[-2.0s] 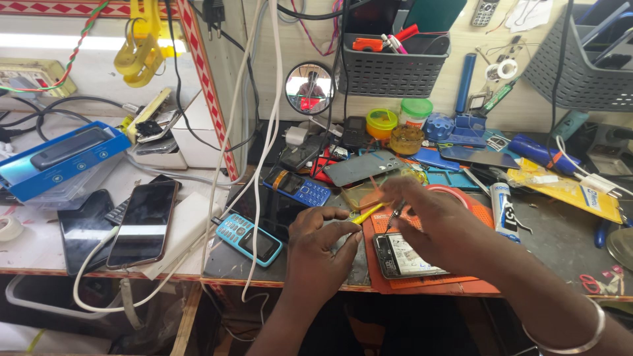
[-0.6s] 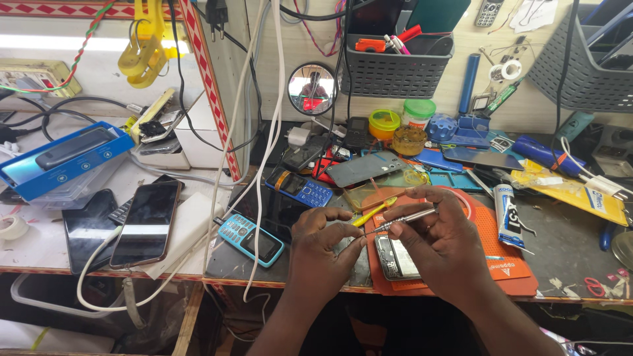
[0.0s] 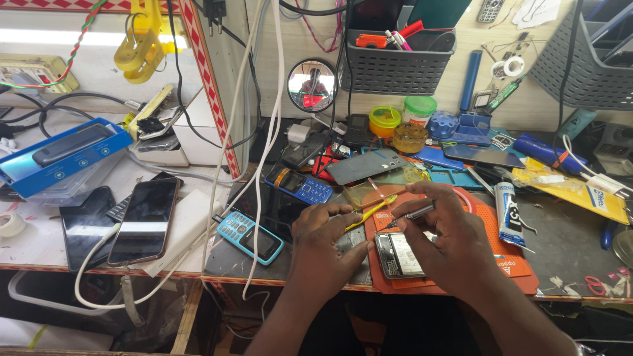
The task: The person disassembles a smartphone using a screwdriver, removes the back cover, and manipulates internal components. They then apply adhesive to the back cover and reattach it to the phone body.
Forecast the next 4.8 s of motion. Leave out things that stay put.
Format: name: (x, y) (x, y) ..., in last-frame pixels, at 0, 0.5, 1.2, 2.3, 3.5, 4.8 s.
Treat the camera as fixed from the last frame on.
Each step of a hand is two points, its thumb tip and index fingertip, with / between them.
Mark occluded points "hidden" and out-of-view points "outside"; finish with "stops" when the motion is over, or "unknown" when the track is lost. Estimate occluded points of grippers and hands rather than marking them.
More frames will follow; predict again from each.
silver precision screwdriver: (412, 215) (408, 215) (390, 215) (397, 209) (367, 230) (409, 219)
left hand: (371, 249)/(359, 220) (365, 243)/(356, 217) (324, 226)/(330, 214) (324, 222)/(329, 213) (324, 224)/(330, 213) (365, 242)/(362, 226)
right hand: (403, 225)/(413, 188) (398, 226)/(401, 191) (380, 226)/(373, 187) (386, 224)/(387, 185) (358, 241)/(364, 212) (407, 226)/(417, 197)

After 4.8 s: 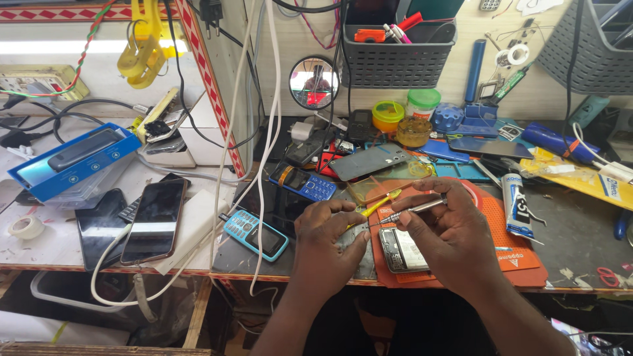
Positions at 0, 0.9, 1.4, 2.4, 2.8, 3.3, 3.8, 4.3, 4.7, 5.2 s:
silver precision screwdriver: (408, 212) (429, 217) (418, 228) (403, 229) (398, 233) (402, 238) (528, 245) outside (597, 224) (574, 231)
opened smartphone with exposed internals: (405, 251) (405, 251) (405, 251) (405, 251) (418, 249) (437, 247) (431, 248) stops
left hand: (365, 236)/(362, 220) (372, 245)/(367, 221) (369, 244)/(367, 224) (385, 267)/(380, 234) (387, 277)/(380, 238) (386, 277)/(379, 229) (390, 277)/(378, 232) (390, 265)/(367, 231) (401, 288)/(384, 223) (413, 289)/(390, 221)
right hand: (406, 219)/(416, 190) (417, 228)/(429, 189) (410, 239)/(416, 198) (400, 244)/(392, 204) (393, 250)/(393, 211) (389, 250)/(397, 206) (463, 233)/(470, 211) (624, 245)/outside (595, 219)/(616, 212) (574, 230)/(587, 217)

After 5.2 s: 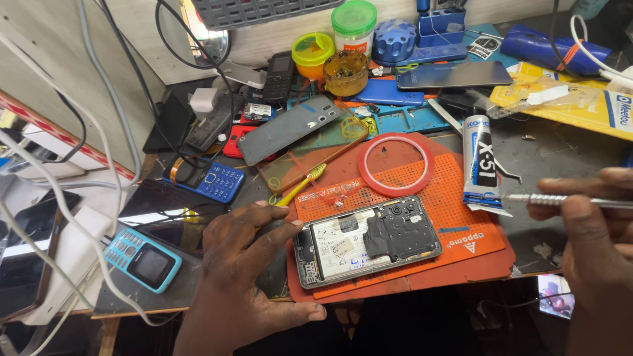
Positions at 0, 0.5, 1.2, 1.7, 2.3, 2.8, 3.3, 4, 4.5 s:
silver precision screwdriver: (579, 202) (582, 204) (528, 171) (534, 168) (535, 164) hidden hidden (530, 207) (530, 207)
opened smartphone with exposed internals: (367, 242) (367, 242) (367, 242) (367, 242) (367, 242) (367, 242) (367, 242) (354, 248) (355, 249)
left hand: (326, 320)/(298, 229) (323, 323)/(297, 227) (308, 321)/(284, 241) (310, 329)/(285, 243) (333, 342)/(326, 253) (337, 333)/(333, 244) (338, 331)/(344, 260) (322, 338)/(325, 271) (327, 348)/(322, 253)
right hand: (578, 201)/(601, 180) (584, 197)/(621, 159) (529, 175)/(563, 150) (542, 174)/(563, 167) (534, 165)/(547, 167) unknown

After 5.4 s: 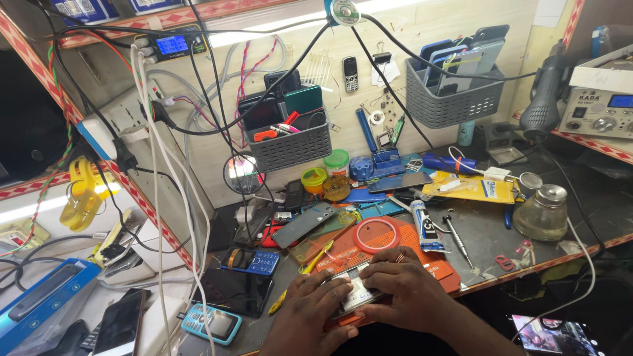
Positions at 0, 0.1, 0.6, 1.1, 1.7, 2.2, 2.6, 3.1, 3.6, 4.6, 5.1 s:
left hand: (356, 336)/(346, 287) (356, 335)/(347, 287) (358, 335)/(347, 285) (357, 334)/(346, 283) (359, 335)/(347, 283) (358, 335)/(346, 282) (349, 337)/(337, 284) outside outside outside outside

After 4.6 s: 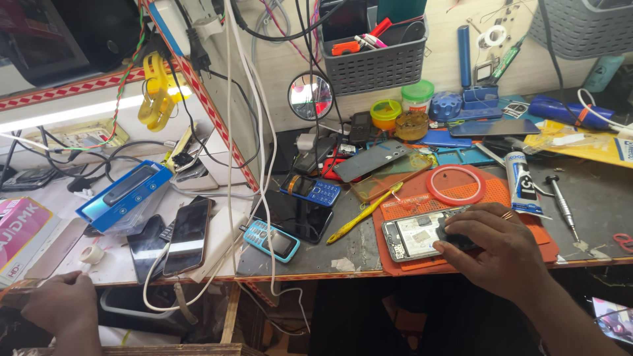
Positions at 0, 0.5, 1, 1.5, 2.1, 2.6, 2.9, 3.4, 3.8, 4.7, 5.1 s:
small white adhesive piece: hidden hidden hidden (61, 278) (405, 305) (418, 323) (434, 299) (428, 301) (426, 298) (429, 290) (478, 213)
left hand: (81, 276)/(77, 281) (90, 270)/(83, 278) (93, 268)/(86, 278) (92, 268)/(92, 265) (403, 310)/(396, 291) (418, 326)/(406, 291) (416, 319)/(413, 298) (425, 306)/(424, 293) (424, 306)/(418, 300) (418, 302)/(411, 300) (438, 270)/(407, 206)
right hand: (438, 246)/(447, 231) (443, 242)/(452, 228) (438, 245)/(448, 230) (439, 246)/(451, 234) (450, 319)/(454, 289) (434, 337)/(424, 315) (442, 301)/(435, 300) (442, 298)/(429, 299) (440, 295)/(429, 298) (445, 284)/(434, 285) (489, 224)/(480, 215)

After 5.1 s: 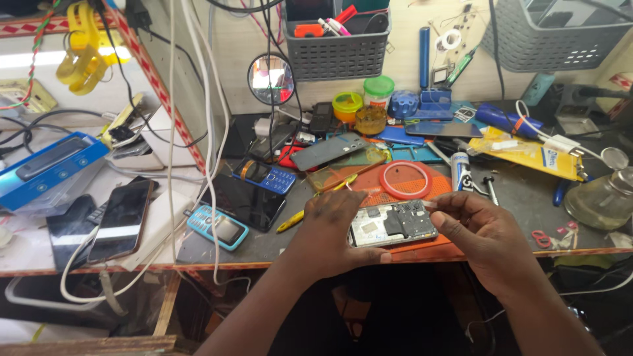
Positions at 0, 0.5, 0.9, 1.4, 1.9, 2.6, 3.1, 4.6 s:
opened smartphone with exposed internals: (390, 223) (382, 220) (375, 221) (375, 220) (380, 220) (387, 220) (380, 222) (368, 225)
small white adhesive piece: (429, 206) (395, 206) (371, 207) (374, 207) (373, 207) hidden hidden hidden
left hand: (388, 261)/(363, 196) (379, 254)/(367, 220) (372, 252)/(362, 222) (369, 253)/(357, 225) (369, 253)/(358, 225) (377, 250)/(361, 209) (386, 255)/(355, 214) (297, 313)/(305, 307)
right hand: (438, 217)/(431, 208) (397, 201)/(397, 206) (371, 204)/(383, 212) (377, 205)/(386, 211) (375, 208)/(397, 208) (456, 203)/(462, 205) (462, 212)/(463, 210) (392, 329)/(400, 288)

